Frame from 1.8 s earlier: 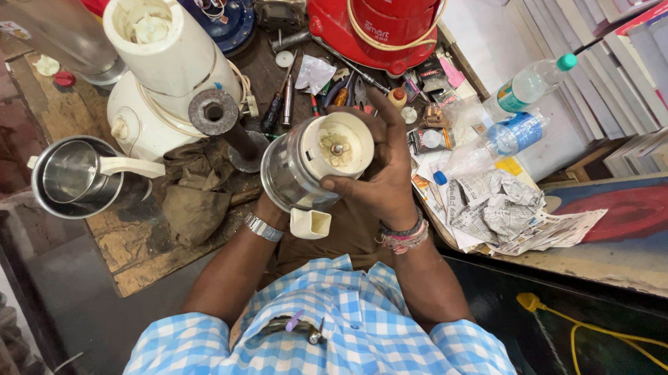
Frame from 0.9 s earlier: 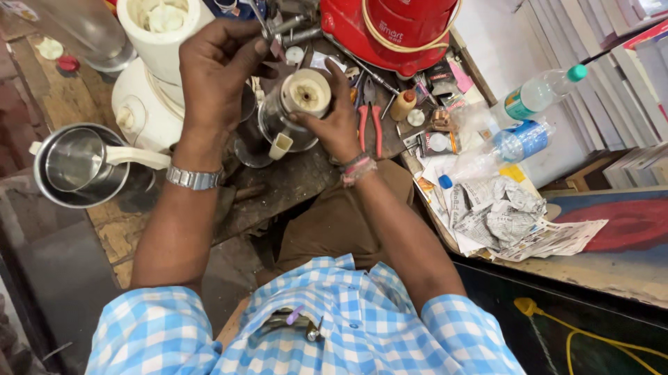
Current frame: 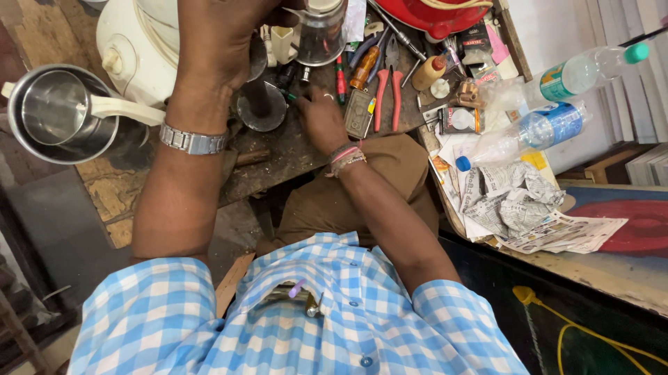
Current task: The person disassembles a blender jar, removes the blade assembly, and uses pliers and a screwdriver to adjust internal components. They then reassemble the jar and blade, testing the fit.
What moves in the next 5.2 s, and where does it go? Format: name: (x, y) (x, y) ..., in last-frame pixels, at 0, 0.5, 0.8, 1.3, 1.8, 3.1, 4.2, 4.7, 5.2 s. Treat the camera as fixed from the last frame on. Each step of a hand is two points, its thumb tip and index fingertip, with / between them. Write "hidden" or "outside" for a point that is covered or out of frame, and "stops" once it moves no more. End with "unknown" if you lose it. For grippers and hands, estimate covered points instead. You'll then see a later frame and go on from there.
metal blade assembly with shaft: hidden hidden hidden outside outside (301, 8) outside outside outside
left hand: outside outside outside outside (306, 3)/outside (271, 10)/(267, 1) outside outside outside
right hand: (304, 110)/(297, 96) (295, 106)/(292, 102) (298, 97)/(294, 87) (356, 31)/(358, 11) (353, 10)/outside (272, 131)/(265, 93) (280, 80)/(268, 72) (283, 78)/(276, 72) (285, 72)/(282, 70)

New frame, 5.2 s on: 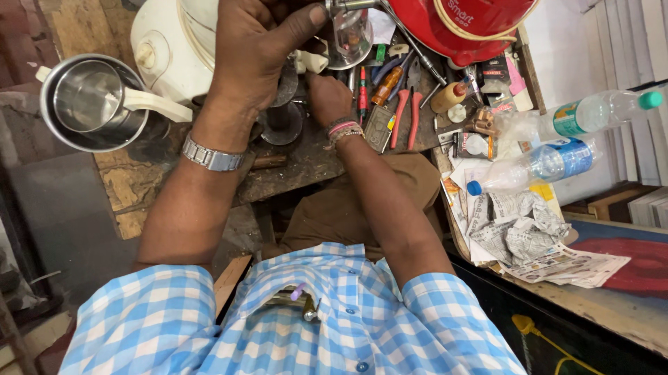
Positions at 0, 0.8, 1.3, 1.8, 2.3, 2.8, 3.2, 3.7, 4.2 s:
metal blade assembly with shaft: (344, 4) (346, 20) (345, 30) (345, 26) (346, 17) (345, 23) (341, 23) (335, 23) (334, 25)
small green screwdriver: (343, 124) (343, 124) (343, 124) (343, 124) (307, 113) (312, 141) stops
left hand: (319, 14)/(319, 0) (324, 24)/(324, 11) (326, 32)/(330, 14) (324, 29)/(326, 14) (322, 24)/(323, 6) (320, 32)/(320, 10) (319, 29)/(318, 14) (315, 28)/(313, 15) (315, 29)/(314, 10)
right hand: (309, 82)/(306, 79) (389, 42)/(398, 17) (359, 44)/(362, 18) (361, 48)/(390, 11) (322, 122)/(320, 112) (317, 122)/(315, 110) (307, 114)/(305, 103) (307, 109)/(307, 101) (416, 118)/(417, 107)

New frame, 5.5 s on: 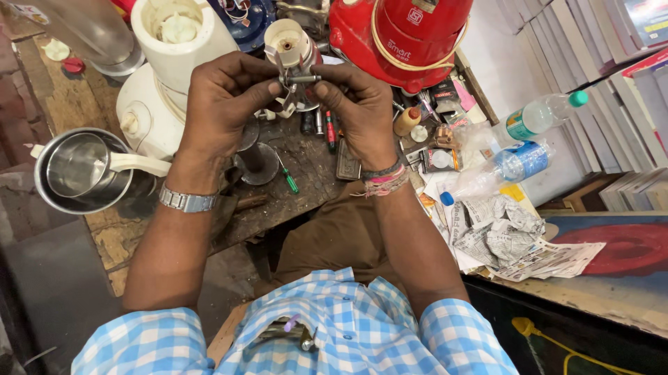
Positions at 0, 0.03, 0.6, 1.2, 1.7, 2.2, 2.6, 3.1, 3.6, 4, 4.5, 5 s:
steel blender jar with cream base and handle: (294, 61) (294, 61) (294, 61) (294, 61) (294, 61) (294, 61) (294, 61) (294, 61) (294, 61) (294, 61) (287, 51) (341, 63)
metal blade assembly with shaft: (293, 79) (294, 79) (299, 85) (297, 86) (293, 86) (291, 86) (293, 80) (293, 80) (294, 83) (294, 75) (284, 65) (298, 70)
left hand: (277, 84)/(279, 69) (277, 83)/(279, 69) (279, 88)/(281, 76) (281, 91)/(279, 77) (276, 89)/(272, 77) (271, 88)/(269, 76) (274, 85)/(275, 71) (276, 84)/(279, 71) (279, 90)/(282, 77) (275, 83)/(276, 70) (267, 73)/(266, 62) (286, 78)/(284, 67)
right hand: (319, 88)/(317, 66) (319, 89)/(316, 67) (347, 115)/(349, 95) (362, 174)/(349, 171) (358, 173)/(357, 170) (342, 106)/(339, 99) (326, 80)/(322, 67) (323, 87)/(319, 70) (300, 94)/(306, 69) (333, 74)/(352, 46) (288, 59)/(289, 40) (397, 62)/(376, 55)

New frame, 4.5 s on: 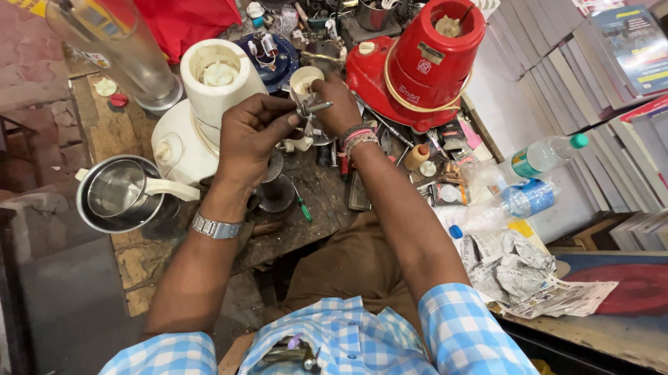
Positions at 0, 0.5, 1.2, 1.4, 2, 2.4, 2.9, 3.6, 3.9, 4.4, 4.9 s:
steel blender jar with cream base and handle: (312, 97) (360, 108) (365, 124) (359, 127) (350, 199) (345, 184) (376, 180) (362, 179) (356, 184) (363, 204) (346, 206)
metal blade assembly with shaft: (310, 109) (322, 114) (373, 119) hidden hidden hidden (364, 172) (361, 170) hidden hidden hidden
left hand: (295, 116)/(294, 106) (312, 121)/(310, 111) (357, 132)/(362, 124) (356, 135)/(358, 128) (379, 207)/(379, 169) (363, 203)/(366, 180) (332, 189)/(333, 182) (337, 185)/(334, 178) (359, 193)/(357, 184) (367, 207)/(377, 185) (364, 203)/(371, 183)
right hand: (310, 101)/(311, 85) (410, 106)/(390, 100) (410, 107)/(392, 100) (409, 111)/(389, 101) (361, 213)/(417, 132) (389, 177)/(416, 137) (382, 160)/(358, 149) (386, 158)/(354, 152) (395, 160)/(363, 153) (406, 200)/(394, 181) (441, 192)/(437, 183)

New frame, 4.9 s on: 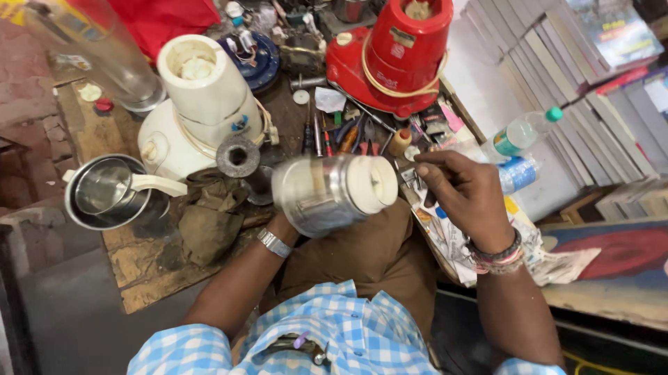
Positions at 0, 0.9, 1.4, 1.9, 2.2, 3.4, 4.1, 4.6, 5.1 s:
steel blender jar with cream base and handle: (332, 192) (337, 191) (353, 86) (303, 113) (299, 123) stops
metal blade assembly with shaft: hidden hidden (313, 187) (310, 180) (309, 170) stops
left hand: (349, 189)/(356, 169) (360, 195)/(366, 175) (313, 193)/(312, 178) (314, 192)/(308, 182) (312, 184)/(309, 176) (322, 196)/(321, 183) (348, 197)/(338, 180) stops
right hand: (419, 168)/(416, 161) (348, 209)/(383, 130) (373, 84)/(421, 40) (297, 111)/(316, 66) (345, 138)/(360, 116) (346, 165)/(362, 142) (368, 175)/(361, 169) (358, 185)/(351, 183) (361, 185)/(354, 183)

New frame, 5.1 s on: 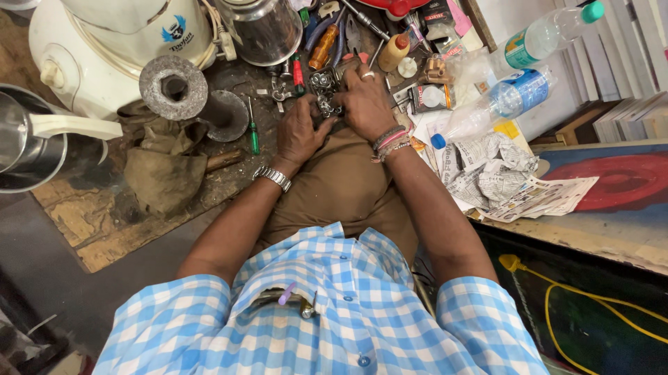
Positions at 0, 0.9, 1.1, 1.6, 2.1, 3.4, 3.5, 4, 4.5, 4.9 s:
left hand: (334, 119)/(315, 97) (334, 118)/(315, 95) (335, 118)/(315, 94) (329, 113)/(315, 97) (312, 102)/(310, 99) (310, 99)/(307, 96) (310, 99)/(307, 96) (309, 99)/(307, 96) (323, 88)/(326, 86) (323, 92)/(323, 86)
right hand: (344, 104)/(335, 102) (333, 104)/(330, 94) (332, 101)/(330, 95) (330, 92)/(333, 86) (337, 94)/(333, 87) (337, 85)/(340, 79) (336, 85)/(338, 78) (334, 88)/(331, 72) (334, 86)/(333, 83) (332, 87)/(332, 82)

